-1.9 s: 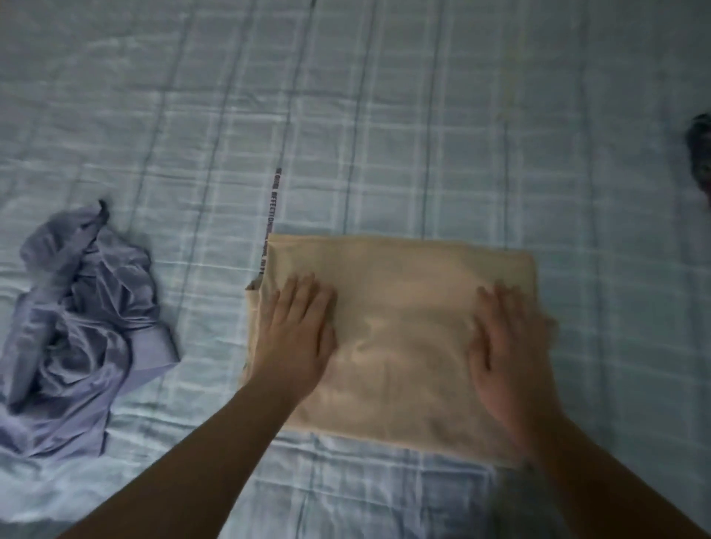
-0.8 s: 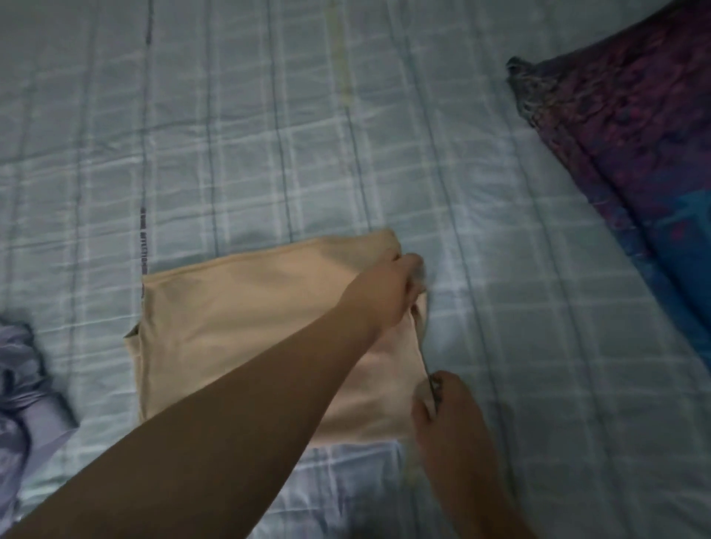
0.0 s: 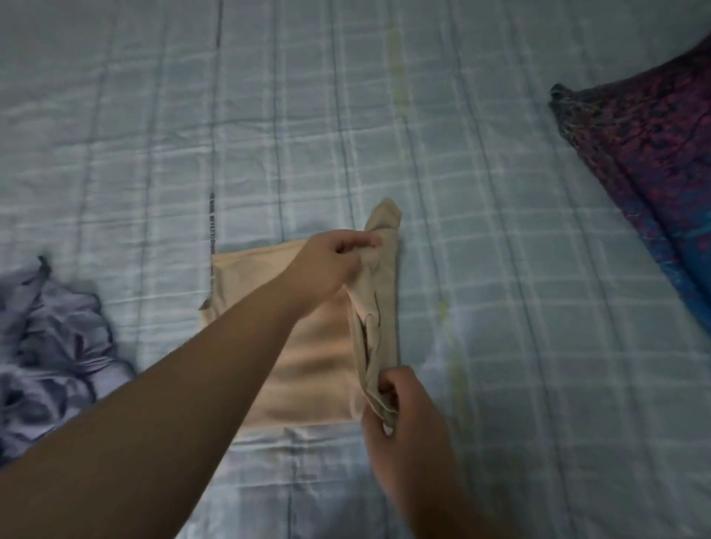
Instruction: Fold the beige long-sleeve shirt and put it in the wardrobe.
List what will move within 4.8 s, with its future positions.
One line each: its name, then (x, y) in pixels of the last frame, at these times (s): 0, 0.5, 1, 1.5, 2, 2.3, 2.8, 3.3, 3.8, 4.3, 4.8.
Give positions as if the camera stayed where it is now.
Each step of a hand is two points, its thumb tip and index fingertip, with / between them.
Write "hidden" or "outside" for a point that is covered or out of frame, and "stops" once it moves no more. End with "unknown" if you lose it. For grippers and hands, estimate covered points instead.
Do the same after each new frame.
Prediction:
beige long-sleeve shirt: (317, 331) (284, 331) (283, 325) (283, 325) (279, 331) (272, 321) (272, 270) (266, 273) (266, 273) (271, 275) (135, 282)
left hand: (356, 264)/(378, 242) (201, 305)/(219, 279) (237, 370)/(249, 336) (235, 394)/(246, 355) (214, 375)/(237, 329) (218, 353)/(233, 323) (203, 273)/(190, 273) (261, 273)/(261, 244) (243, 281)/(242, 251) (227, 263)/(215, 279) (25, 287)/(72, 288)
right hand: (369, 409)/(376, 389) (199, 438)/(202, 407) (278, 389)/(283, 350) (306, 397)/(293, 356) (331, 366)/(299, 334) (284, 341)/(298, 310) (314, 265)/(333, 270) (316, 275)/(322, 237) (290, 280)/(296, 250) (313, 264)/(335, 272) (231, 253)/(235, 248)

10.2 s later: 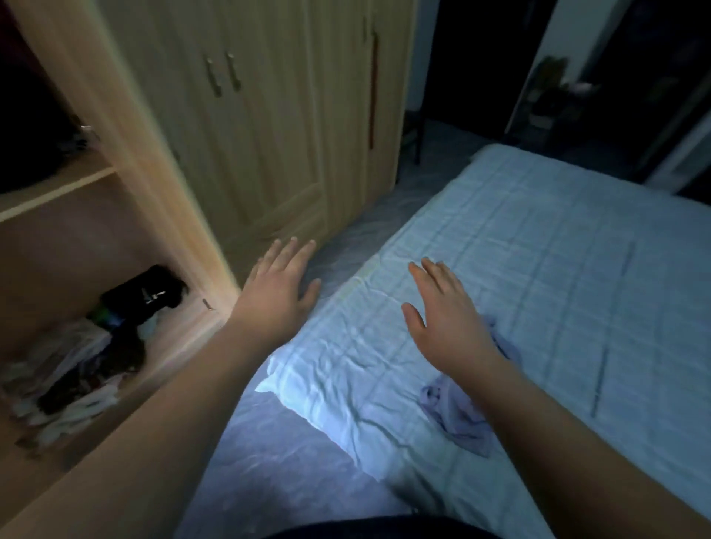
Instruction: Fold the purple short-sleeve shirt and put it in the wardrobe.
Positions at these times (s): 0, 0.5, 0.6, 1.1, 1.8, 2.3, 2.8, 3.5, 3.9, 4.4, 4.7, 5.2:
purple short-sleeve polo shirt: (467, 395) (467, 395) (467, 395) (475, 384) (479, 372) (479, 381) (478, 384) (521, 405) (589, 432) (611, 416) (624, 414) (672, 448)
left hand: (317, 279)/(309, 241) (479, 312)/(473, 291) (464, 337)/(460, 318) (462, 394)/(447, 384) (478, 351)/(466, 353) (467, 362)/(465, 359) (470, 395)/(473, 374) (532, 423)/(529, 401) (569, 401)/(577, 402) (575, 363)/(591, 360) (548, 347)/(560, 338) (596, 254)/(591, 263)
right hand: (407, 304)/(417, 269) (548, 342)/(555, 325) (533, 360)/(538, 345) (464, 410)/(467, 406) (487, 387)/(496, 381) (504, 415)/(496, 391) (510, 413)/(503, 392) (650, 410)/(636, 417) outside outside outside outside

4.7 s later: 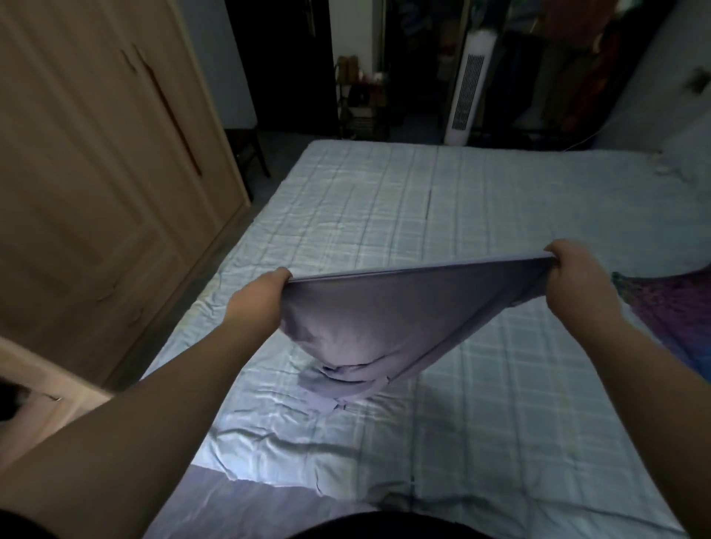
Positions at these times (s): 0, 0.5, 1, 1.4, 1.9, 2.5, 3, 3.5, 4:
purple short-sleeve polo shirt: (394, 325) (388, 351) (436, 317) (450, 258) (445, 261) (438, 271) (451, 275) (462, 227) (472, 114)
left hand: (277, 297)/(286, 286) (214, 213)/(225, 221) (305, 175)/(310, 177) (344, 152)/(350, 155) (380, 184)/(393, 179) (437, 182)/(442, 191) (444, 188)/(460, 191) (387, 143)/(386, 150) (378, 18)/(380, 25)
right hand: (559, 267)/(545, 259) (649, 204)/(635, 196) (636, 180)/(612, 180) (592, 161)/(580, 166) (516, 181)/(504, 178) (466, 184)/(470, 175) (457, 226)/(463, 220) (549, 147)/(546, 141) outside/(598, 12)

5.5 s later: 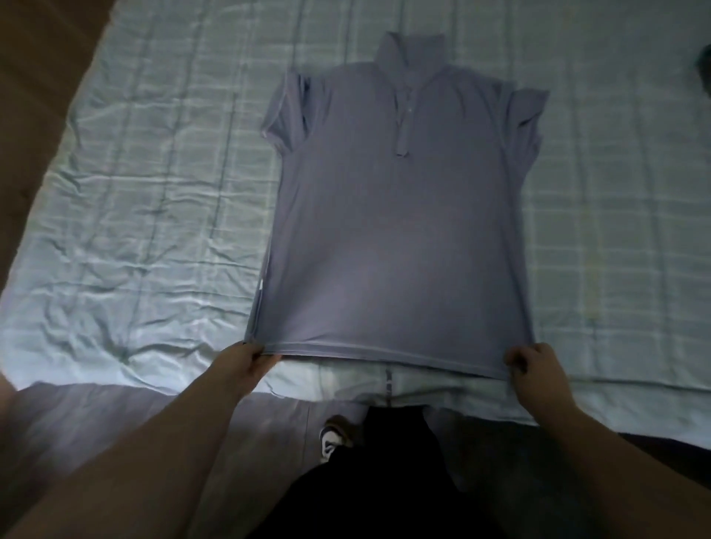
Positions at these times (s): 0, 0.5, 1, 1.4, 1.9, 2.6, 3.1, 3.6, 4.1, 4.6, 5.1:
purple short-sleeve polo shirt: (398, 217) (400, 212) (415, 197) (405, 187) (423, 156) (435, 147) (440, 140) (420, 158) (401, 166) (368, 148) (325, 121)
left hand: (271, 346)/(277, 342) (260, 323)/(265, 318) (407, 167)/(414, 165) (492, 129)/(501, 109) (527, 129)/(528, 104) (531, 129)/(532, 100) (530, 128)/(531, 100) (531, 127)/(536, 98) (389, 132)/(391, 109) (270, 100)/(254, 95) (254, 81)/(252, 83)
right hand: (523, 378)/(514, 369) (527, 333)/(515, 328) (537, 180)/(533, 173) (525, 114)/(538, 118) (560, 113)/(574, 105) (573, 122)/(587, 120) (582, 115)/(584, 123) (592, 134)/(590, 129) (431, 129)/(437, 123) (309, 114)/(314, 110) (284, 110)/(296, 89)

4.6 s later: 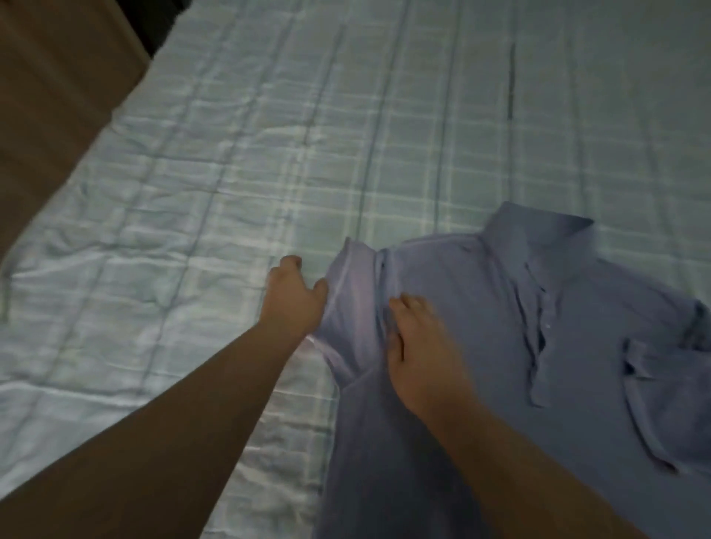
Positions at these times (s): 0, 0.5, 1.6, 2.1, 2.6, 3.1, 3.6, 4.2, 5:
purple short-sleeve polo shirt: (517, 445) (463, 426) (542, 430) (519, 428) (490, 443) (482, 463) (482, 463) (489, 439) (515, 437)
left hand: (326, 281)/(299, 263) (309, 266)/(306, 271) (505, 284)/(511, 249) (535, 224)/(512, 232) (485, 300)/(498, 274) (482, 279)/(481, 249) outside/(458, 507) outside outside
right hand: (395, 332)/(395, 307) (348, 305)/(366, 268) (594, 290)/(587, 264) (600, 240)/(605, 261) (631, 323)/(588, 296) (610, 302)/(612, 268) outside/(575, 529) outside outside

